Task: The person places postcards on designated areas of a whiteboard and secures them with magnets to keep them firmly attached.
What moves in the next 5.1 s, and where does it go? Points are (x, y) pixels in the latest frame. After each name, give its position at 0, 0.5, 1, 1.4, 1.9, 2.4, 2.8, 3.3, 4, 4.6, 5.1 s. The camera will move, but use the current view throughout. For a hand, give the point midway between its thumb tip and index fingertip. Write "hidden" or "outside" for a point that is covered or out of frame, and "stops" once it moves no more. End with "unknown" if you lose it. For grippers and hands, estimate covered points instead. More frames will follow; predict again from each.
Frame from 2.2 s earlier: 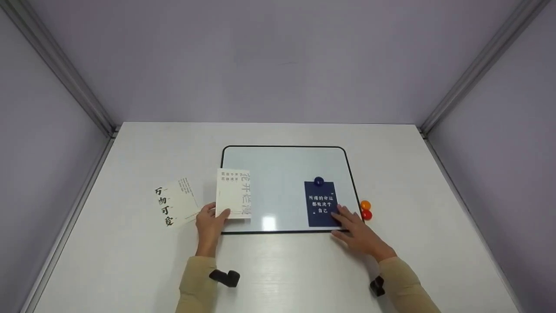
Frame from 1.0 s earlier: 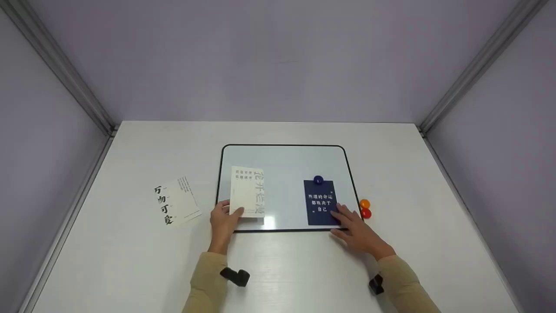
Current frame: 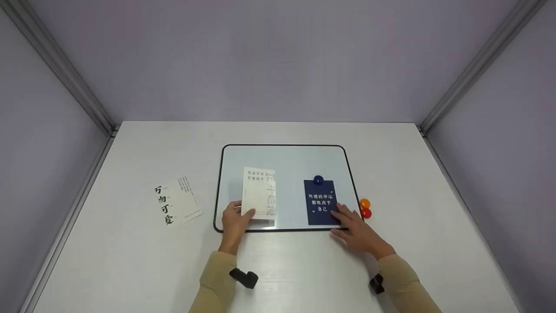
white postcard with gray characters: (259, 193) (265, 194) (271, 198) (274, 199) (277, 200) (280, 201) (281, 202) (283, 202) (285, 203) stops
left hand: (251, 204) (257, 205) (262, 208) (265, 209) (269, 210) (272, 211) (273, 211) (275, 212) (277, 212) stops

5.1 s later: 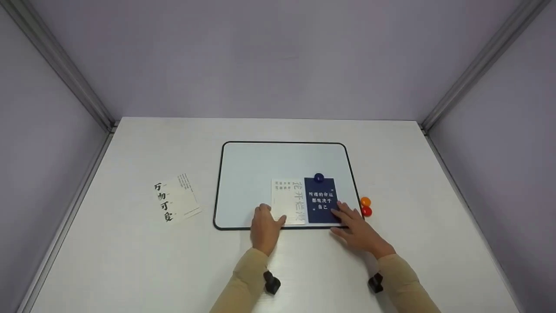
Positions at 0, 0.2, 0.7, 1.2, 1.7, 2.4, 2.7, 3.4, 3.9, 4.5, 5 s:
left hand: (280, 211) (279, 210) (278, 208) (284, 217) (288, 223) stops

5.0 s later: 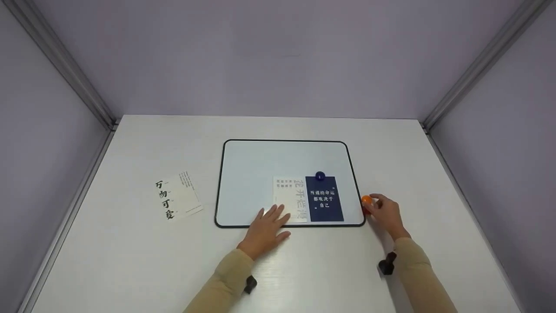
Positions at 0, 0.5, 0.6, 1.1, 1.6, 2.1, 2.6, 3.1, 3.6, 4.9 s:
orange round magnet: (367, 200) (367, 200) (367, 200) (368, 199) (368, 198) (368, 198) (363, 196) (357, 195) (349, 194) (334, 188)
right hand: (367, 198) (367, 198) (367, 198) (367, 197) (367, 197) (368, 197) (362, 195) (357, 194) (349, 193) (334, 188)

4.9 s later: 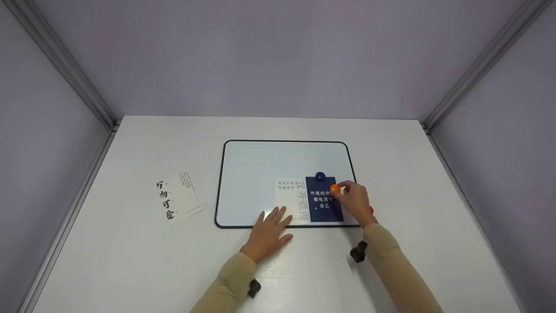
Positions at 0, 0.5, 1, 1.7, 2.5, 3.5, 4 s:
orange round magnet: (334, 189) (329, 187) (323, 186) (314, 185) (308, 183) (300, 180) (297, 176)
right hand: (334, 188) (328, 187) (322, 186) (314, 184) (308, 183) (300, 180) (298, 177)

